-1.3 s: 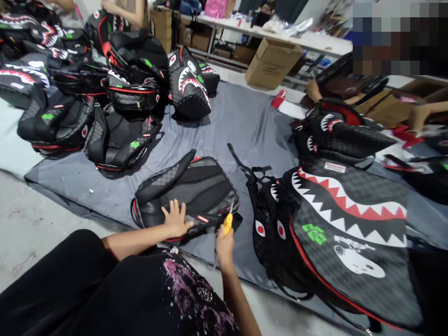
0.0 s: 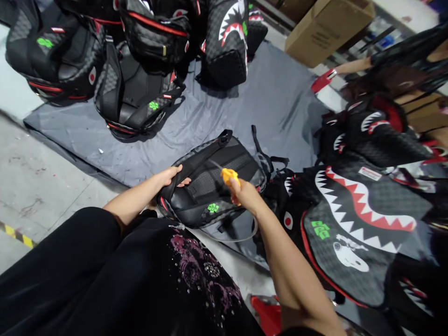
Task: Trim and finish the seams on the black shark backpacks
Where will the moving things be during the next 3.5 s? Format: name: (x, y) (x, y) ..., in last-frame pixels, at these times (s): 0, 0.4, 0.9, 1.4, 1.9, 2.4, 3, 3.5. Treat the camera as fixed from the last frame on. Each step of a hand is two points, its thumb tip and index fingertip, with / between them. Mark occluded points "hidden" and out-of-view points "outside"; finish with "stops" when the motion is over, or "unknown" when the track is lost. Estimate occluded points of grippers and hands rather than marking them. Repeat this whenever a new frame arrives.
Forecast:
yellow air blow gun: (230, 177) (237, 197) (272, 218) (293, 228) (252, 252) (213, 249) (206, 229) (215, 237)
black checkered shark backpack: (211, 182) (213, 182) (212, 181) (219, 186) (222, 189) (221, 185) (227, 184) (231, 186)
left hand: (181, 167)/(189, 178) (202, 189)/(203, 176) (214, 220)/(220, 204) (216, 207)/(219, 200) (198, 182)/(194, 174) (182, 173)/(187, 176) (198, 173)/(206, 184) (202, 178)/(209, 184)
right hand: (224, 184)/(223, 193) (244, 190)/(242, 197) (277, 217)/(275, 223) (289, 233)/(284, 240) (251, 257)/(247, 261) (209, 256)/(209, 260) (204, 235)/(204, 233) (211, 241)/(212, 245)

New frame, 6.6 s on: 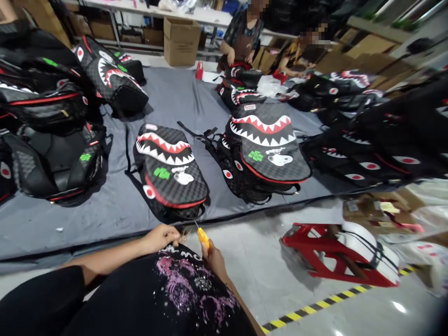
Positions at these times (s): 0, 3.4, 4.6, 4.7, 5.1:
yellow air blow gun: (203, 237) (201, 199) (204, 204) (201, 202) (208, 208)
black checkered shark backpack: (168, 171) (178, 174) (190, 173) (190, 173) (185, 173)
left hand: (181, 231)/(181, 228) (185, 165)/(183, 170) (188, 157)/(182, 163) stops
right hand: (202, 243)/(202, 242) (205, 194)/(199, 203) (204, 199)/(198, 209) (201, 199)/(196, 209) (208, 203)/(202, 211)

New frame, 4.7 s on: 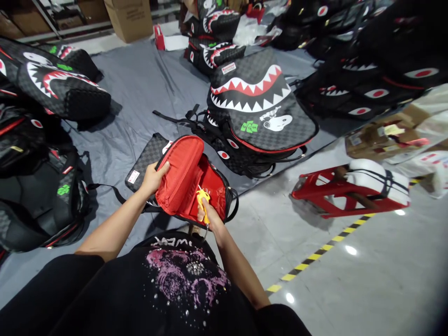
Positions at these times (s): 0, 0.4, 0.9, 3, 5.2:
yellow air blow gun: (202, 198) (212, 201) (194, 200) (245, 197) (184, 190)
black checkered shark backpack: (178, 177) (172, 180) (154, 181) (158, 180) (223, 115)
left hand: (171, 162)/(167, 169) (167, 163)/(165, 168) (184, 170)/(177, 175) (142, 195)/(142, 195) (97, 193)/(65, 191)
right hand: (201, 195)/(200, 207) (210, 195)/(207, 206) (193, 197)/(193, 211) (239, 204)/(240, 207) (185, 197)/(185, 202)

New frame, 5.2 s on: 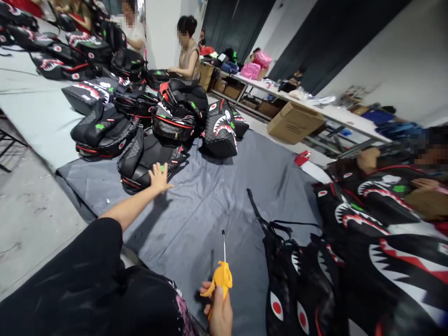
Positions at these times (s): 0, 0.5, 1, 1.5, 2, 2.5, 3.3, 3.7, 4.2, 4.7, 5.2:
yellow air blow gun: (222, 277) (220, 282) (239, 277) (258, 272) (222, 238) (241, 243) (232, 275) (268, 291) (270, 320) (261, 329) outside
black checkered shark backpack: (150, 161) (162, 188) (194, 235) (197, 234) (201, 238) (197, 241) (201, 235) (198, 232) (198, 229) (198, 229) (204, 232)
left hand: (174, 189)/(167, 168) (173, 225)/(178, 214) (179, 280)/(184, 261) (182, 229)/(184, 220) (165, 220)/(173, 231) (179, 228)/(182, 224) (185, 246)/(188, 224) (192, 311)/(206, 283) (191, 258)/(192, 260) (204, 288)/(206, 264) (173, 230)/(175, 236)

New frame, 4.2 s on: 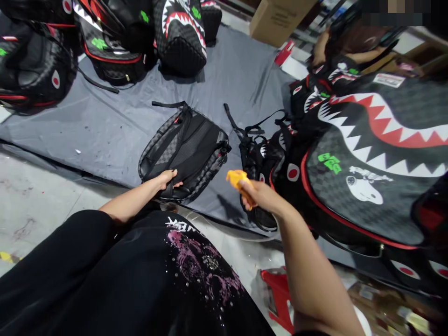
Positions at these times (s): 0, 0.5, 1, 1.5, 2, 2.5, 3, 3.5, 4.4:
yellow air blow gun: (238, 179) (232, 188) (194, 215) (190, 205) (189, 200) (192, 195) (190, 201) (188, 225) (171, 213)
left hand: (178, 171)/(180, 174) (192, 186)/(191, 171) (154, 154)/(158, 158) (155, 153)/(159, 160) (157, 154)/(167, 162) (161, 153)/(174, 164) (154, 147)/(172, 158) (156, 147)/(173, 158) (170, 182)/(186, 176)
right hand: (238, 182)/(240, 194) (229, 192)/(229, 201) (190, 221)/(193, 228) (183, 207)/(187, 212) (183, 204)/(186, 209) (189, 196)/(194, 194) (186, 204)/(191, 204) (183, 227)/(179, 231) (169, 216)/(170, 217)

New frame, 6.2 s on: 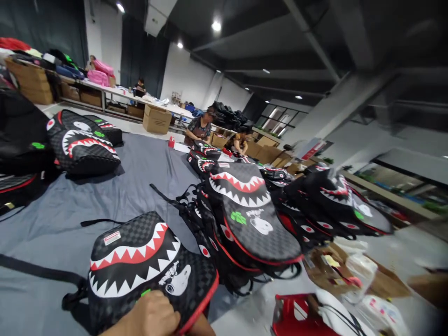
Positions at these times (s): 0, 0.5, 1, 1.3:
yellow air blow gun: hidden hidden (161, 255) outside
black checkered shark backpack: (147, 271) (112, 243) (94, 245) (102, 254)
left hand: (180, 320)/(169, 324) (135, 278)/(128, 281) (109, 249)/(105, 259) (115, 241)/(112, 248)

